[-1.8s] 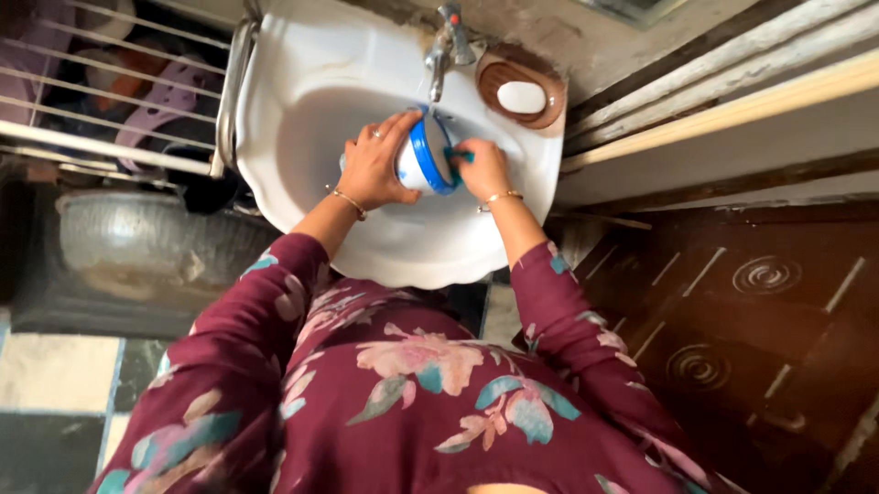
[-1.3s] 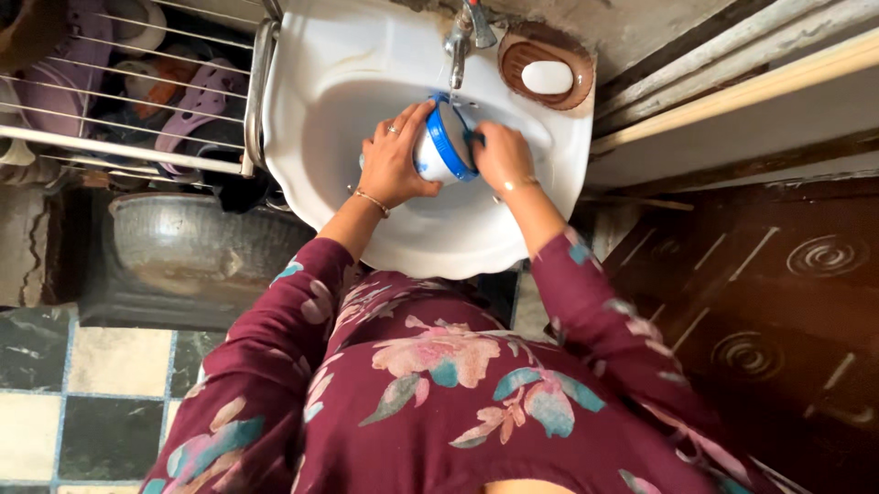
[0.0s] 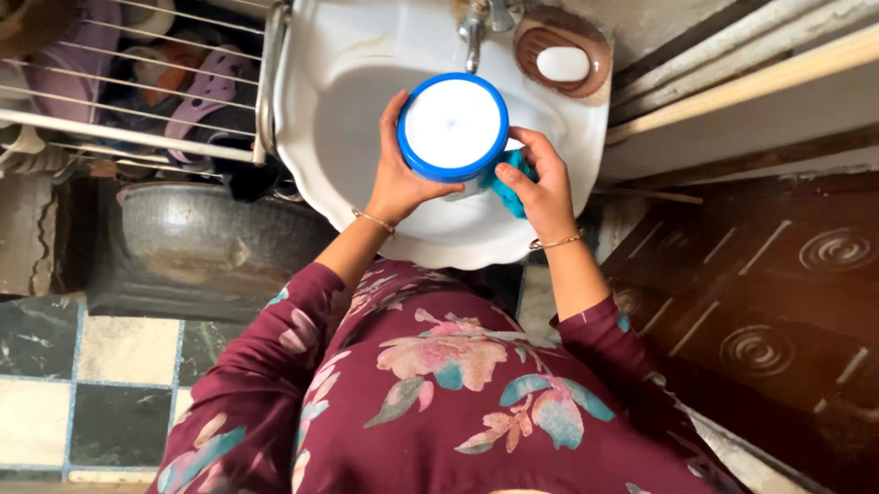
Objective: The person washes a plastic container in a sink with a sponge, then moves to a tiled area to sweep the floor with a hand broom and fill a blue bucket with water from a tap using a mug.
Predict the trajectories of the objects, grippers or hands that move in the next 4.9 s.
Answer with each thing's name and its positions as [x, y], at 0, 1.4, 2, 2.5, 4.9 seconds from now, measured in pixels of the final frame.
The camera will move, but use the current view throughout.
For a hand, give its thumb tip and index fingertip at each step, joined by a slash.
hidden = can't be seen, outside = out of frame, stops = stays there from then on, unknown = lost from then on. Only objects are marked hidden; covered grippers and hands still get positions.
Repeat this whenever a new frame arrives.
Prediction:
white plastic container with blue-rimmed lid: [453, 130] [422, 129] [439, 141] [437, 140] hidden
teal sponge: [512, 182] [516, 177] [513, 187] [514, 189] [461, 130]
left hand: [464, 190]/[403, 95] [465, 191]/[408, 117] [452, 192]/[410, 114] [457, 188]/[417, 147] unknown
right hand: [497, 169]/[508, 131] [503, 179]/[517, 130] [481, 177]/[512, 156] [482, 181]/[517, 154] [463, 80]/[465, 102]

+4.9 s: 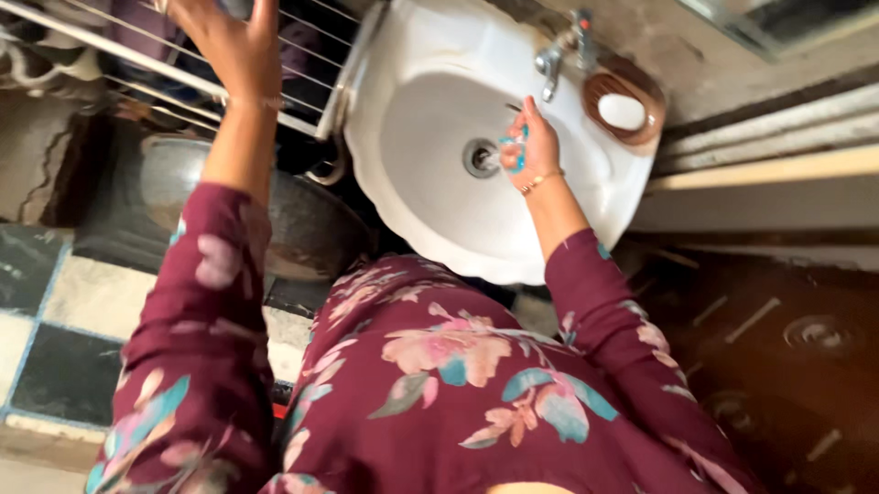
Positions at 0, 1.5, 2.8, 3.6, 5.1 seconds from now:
teal sponge: [516, 148] [534, 158] [541, 81] [521, 144] hidden
right hand: [530, 102]/[527, 123] [534, 152]/[529, 137] [555, 46]/[552, 75] [529, 104]/[527, 118] outside

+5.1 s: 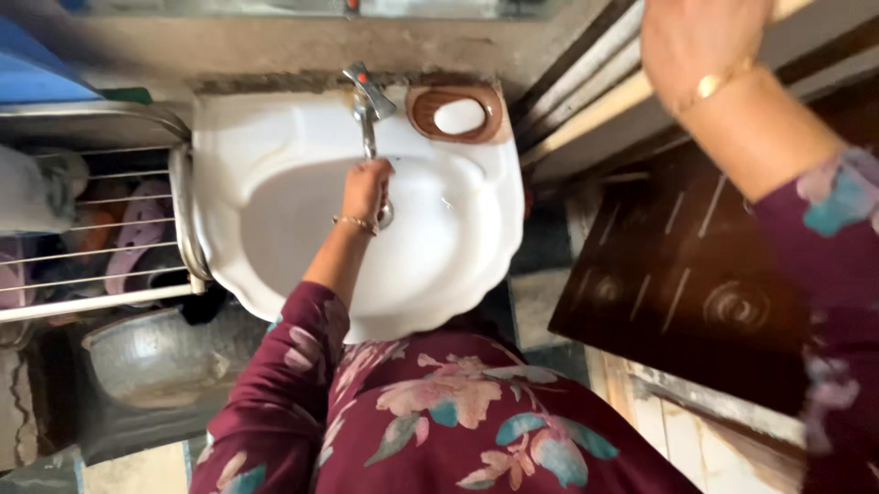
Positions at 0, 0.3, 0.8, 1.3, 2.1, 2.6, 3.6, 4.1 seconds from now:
left hand: [387, 163]/[381, 174] [381, 175]/[386, 178] [375, 169]/[386, 171] [365, 199]/[365, 190] [378, 235]/[392, 234] [346, 284]/[301, 229] [349, 287]/[334, 257] [352, 281]/[337, 260]
right hand: [679, 14]/[674, 11] outside [603, 45]/[621, 37] [399, 151]/[371, 106] [379, 213]/[381, 219] [393, 272]/[380, 226] [379, 296]/[385, 280] [375, 314]/[384, 285]

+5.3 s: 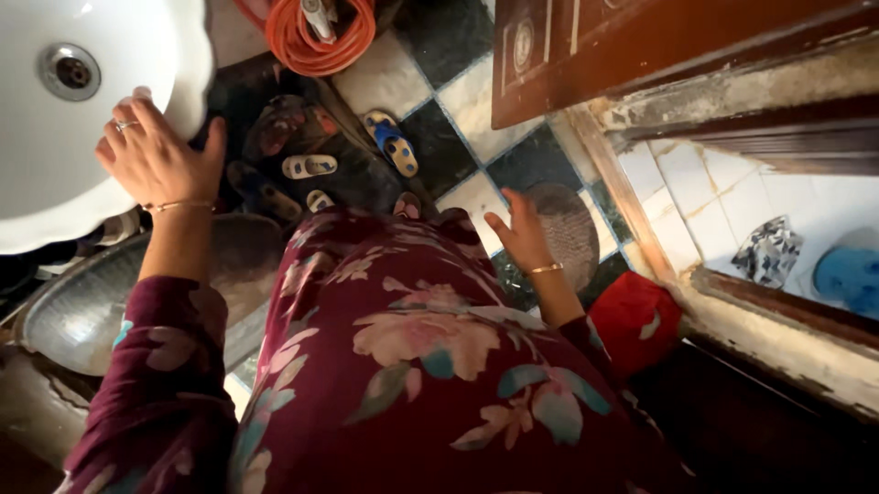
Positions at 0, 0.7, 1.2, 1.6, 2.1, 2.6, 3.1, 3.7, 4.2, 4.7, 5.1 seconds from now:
left hand: [210, 138]/[143, 101] [195, 131]/[154, 108] [169, 126]/[137, 89] [188, 139]/[145, 107] [410, 230]/[392, 194] [580, 220]/[596, 178] [741, 245]/[766, 225] [690, 317]/[698, 311] [692, 291]/[699, 287] [695, 298]/[704, 297] [695, 305]/[694, 300]
right hand: [488, 218]/[506, 191] [416, 318]/[438, 289] [431, 366]/[453, 351] [486, 372]/[506, 355] [603, 408]/[616, 398] [647, 398]/[651, 389] [682, 383]/[676, 385] [616, 336]/[606, 338] [599, 307]/[596, 313] [617, 291]/[611, 292] [637, 299]/[630, 301]

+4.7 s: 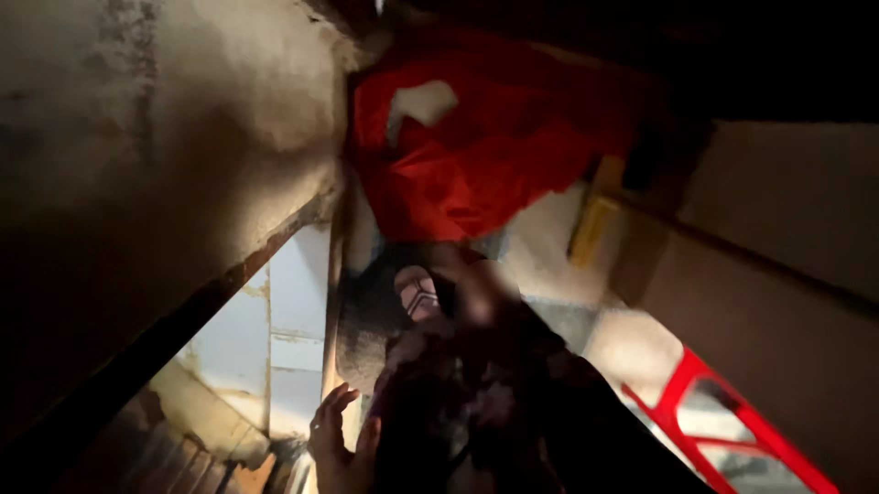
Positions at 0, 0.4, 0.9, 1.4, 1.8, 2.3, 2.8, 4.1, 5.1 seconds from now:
red cloth: [481, 137] [481, 137] [447, 348] outside outside outside outside outside outside
left hand: [374, 415]/[352, 389] [380, 384]/[365, 353] [420, 444]/[415, 400] unknown
right hand: [427, 254]/[432, 241] [410, 214]/[416, 194] outside outside outside outside outside outside outside

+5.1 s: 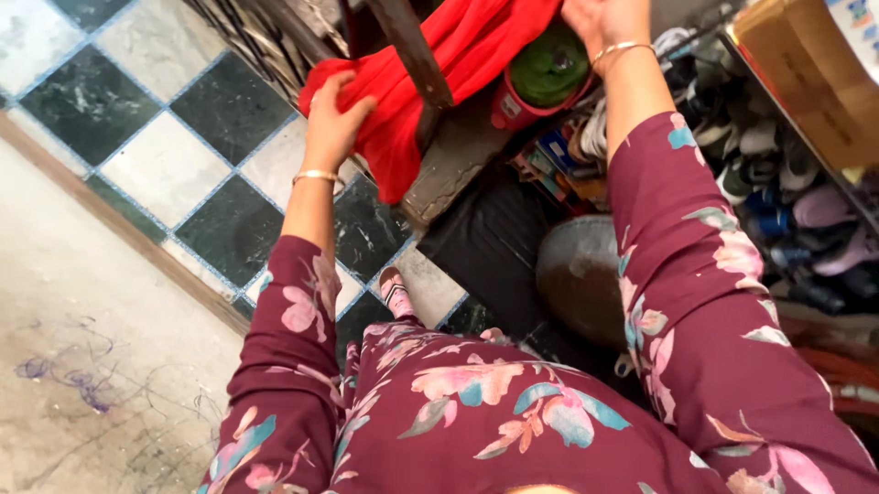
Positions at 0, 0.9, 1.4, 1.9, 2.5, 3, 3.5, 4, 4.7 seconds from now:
red cloth: [426, 75] [511, 209] hidden hidden hidden hidden hidden hidden hidden
left hand: [372, 102]/[351, 75] [633, 344]/[625, 331] [730, 440]/[721, 422] outside outside outside outside outside outside
right hand: outside [641, 436]/[658, 429] outside outside outside outside outside outside outside

